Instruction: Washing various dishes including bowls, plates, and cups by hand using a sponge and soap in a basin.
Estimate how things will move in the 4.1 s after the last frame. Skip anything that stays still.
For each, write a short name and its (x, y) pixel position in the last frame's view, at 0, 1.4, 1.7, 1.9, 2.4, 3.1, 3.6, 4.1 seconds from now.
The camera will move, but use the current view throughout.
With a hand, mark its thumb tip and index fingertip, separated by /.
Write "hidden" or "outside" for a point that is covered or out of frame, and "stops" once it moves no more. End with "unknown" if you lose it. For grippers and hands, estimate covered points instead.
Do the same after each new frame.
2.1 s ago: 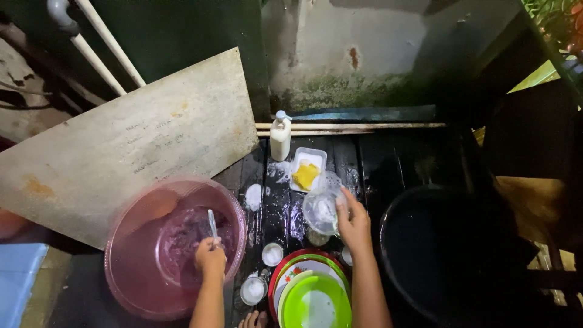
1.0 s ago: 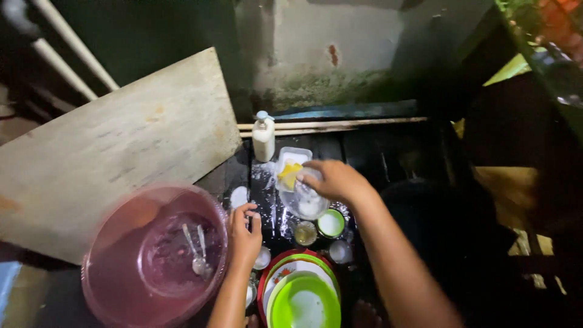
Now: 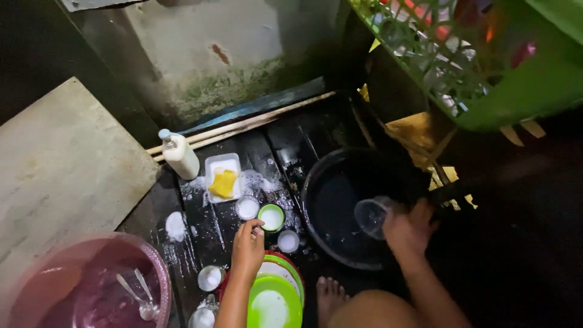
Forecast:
clear plastic container: (374, 217) (421, 163) (403, 181) (357, 189) (346, 199) (333, 215) (318, 204) (266, 209)
drinking glass with yellow base: (251, 237) (251, 237) (251, 237) (251, 237) (251, 237) (237, 238) (240, 231) (237, 231)
left hand: (259, 230)/(264, 225) (259, 234)/(265, 229) (247, 239)/(251, 232) (244, 243)/(235, 231) (263, 253)/(244, 229) (250, 243)/(229, 229) (235, 234)/(223, 221) (231, 224)/(229, 222)
right hand: (392, 211)/(400, 209) (424, 174)/(426, 175) (418, 199)/(422, 187) (377, 191)/(377, 187) (353, 206)/(360, 183) (345, 204)/(348, 198) (331, 194)/(326, 191) (278, 193)/(275, 186)

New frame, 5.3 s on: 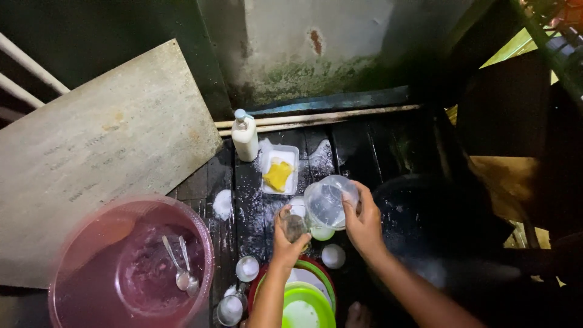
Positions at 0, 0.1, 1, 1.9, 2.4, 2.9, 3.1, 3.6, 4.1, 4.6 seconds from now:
clear plastic container: (330, 202) (330, 201) (410, 212) (390, 213) (348, 218) (334, 215) (340, 214) (360, 204) (409, 229) (390, 218)
drinking glass with yellow base: (294, 228) (298, 224) (290, 247) (310, 232) (319, 238) (316, 244) (314, 242) (307, 236) (297, 246) (300, 240)
left hand: (309, 235)/(290, 207) (311, 238)/(294, 208) (293, 228)/(288, 237) (324, 245)/(308, 211) (329, 257)/(311, 219) (323, 261)/(303, 224) (322, 257)/(313, 223) (316, 248)/(300, 226) (305, 229)/(304, 241) (301, 228)/(299, 223)
right hand: (345, 200)/(348, 184) (343, 201)/(348, 181) (425, 218)/(429, 217) (408, 216)/(400, 210) (367, 208)/(359, 192) (347, 208)/(344, 188) (352, 212)/(350, 187) (380, 205)/(382, 182) (405, 228)/(421, 214) (410, 220)/(397, 226)

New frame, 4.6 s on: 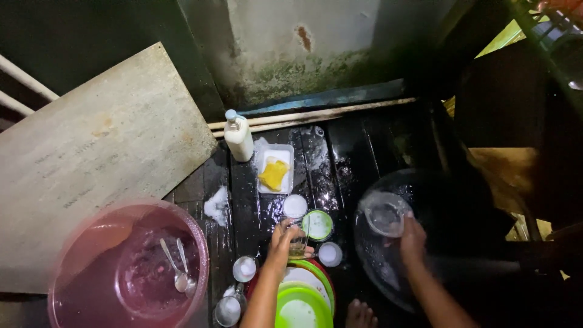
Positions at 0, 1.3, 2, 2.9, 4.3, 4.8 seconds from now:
clear plastic container: (387, 214) (345, 207) (337, 226) (314, 246) (268, 237) (361, 197)
drinking glass with yellow base: (295, 239) (311, 236) (269, 224) (162, 239) (171, 259) (167, 261)
left hand: (296, 227)/(295, 221) (325, 245)/(308, 222) (277, 236)/(259, 215) (152, 235)/(147, 235) (188, 249)/(170, 248) (197, 214)/(192, 207)
right hand: (408, 215)/(395, 222) (354, 217)/(361, 190) (350, 222)/(349, 199) (324, 232)/(314, 217) (277, 259)/(272, 220) (362, 203)/(378, 175)

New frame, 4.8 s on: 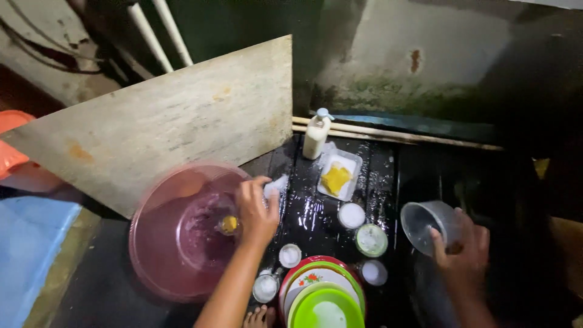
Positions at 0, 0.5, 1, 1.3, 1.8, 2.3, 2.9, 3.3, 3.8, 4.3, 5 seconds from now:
clear plastic container: (430, 227) (459, 267) (444, 272) (441, 265) (437, 258) (428, 256) (409, 252) (409, 242) (422, 242) (426, 240) (441, 236)
left hand: (273, 192)/(269, 184) (346, 244)/(352, 232) (361, 257)/(371, 226) (364, 260)/(369, 226) (373, 258)/(369, 225) (370, 256)/(362, 225) (371, 264)/(363, 227) (372, 258)/(362, 223) (373, 256)/(361, 226) stops
right hand: (430, 233)/(455, 211) (452, 264)/(477, 252) (447, 272)/(453, 267) (459, 275)/(448, 272) (457, 268)/(448, 265) (449, 265)/(441, 261) (430, 254)/(432, 237) (424, 244)/(431, 225) (432, 247)/(444, 226) (430, 246)/(446, 224) (441, 247)/(464, 224)

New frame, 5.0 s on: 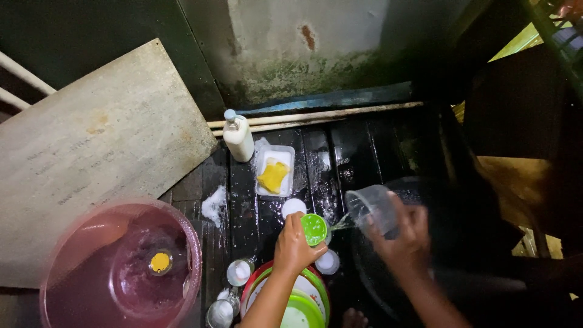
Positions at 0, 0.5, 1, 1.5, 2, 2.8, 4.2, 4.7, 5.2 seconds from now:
clear plastic container: (373, 210) (394, 237) (388, 229) (365, 226) (365, 222) (366, 218) stops
left hand: (325, 244)/(305, 218) (324, 244)/(305, 218) (322, 241)/(304, 216) (323, 240)/(304, 217) (323, 242)/(303, 217) (322, 240)/(302, 216) (323, 240)/(303, 214) (324, 240)/(303, 210) (321, 236)/(300, 207)
right hand: (375, 221)/(390, 194) (408, 238)/(416, 226) (408, 235)/(406, 224) (383, 229)/(384, 207) (384, 222)/(386, 204) (383, 217)/(388, 196) (379, 220)/(391, 195) stops

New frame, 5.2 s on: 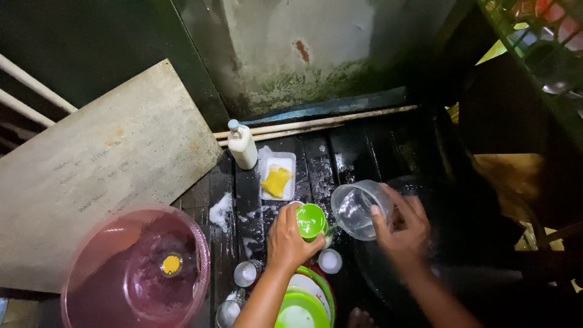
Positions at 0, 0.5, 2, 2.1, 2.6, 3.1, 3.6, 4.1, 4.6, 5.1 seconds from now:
clear plastic container: (361, 210) (357, 209) (369, 192) (420, 202) (408, 229) (403, 212) (350, 212) (353, 212) (357, 210) (360, 206)
green plastic cup: (310, 221) (285, 217) (274, 240) (271, 234) (285, 212) (301, 215) (306, 215) (319, 227) (320, 227) (330, 234)
left hand: (321, 233)/(300, 206) (285, 218)/(271, 197) (269, 224)/(253, 228) (262, 225)/(258, 221) (278, 206)/(271, 202) (298, 206)/(292, 203) (295, 202)/(282, 209) (316, 220)/(304, 203) (340, 239)/(308, 210) (349, 246)/(326, 213)
right hand: (375, 212)/(384, 187) (372, 210)/(381, 186) (369, 204)/(391, 183) (412, 208)/(436, 191) (415, 233)/(423, 225) (415, 221)/(409, 213) (368, 209)/(368, 195) (372, 209)/(371, 190) (376, 208)/(378, 187) (380, 206)/(384, 183)

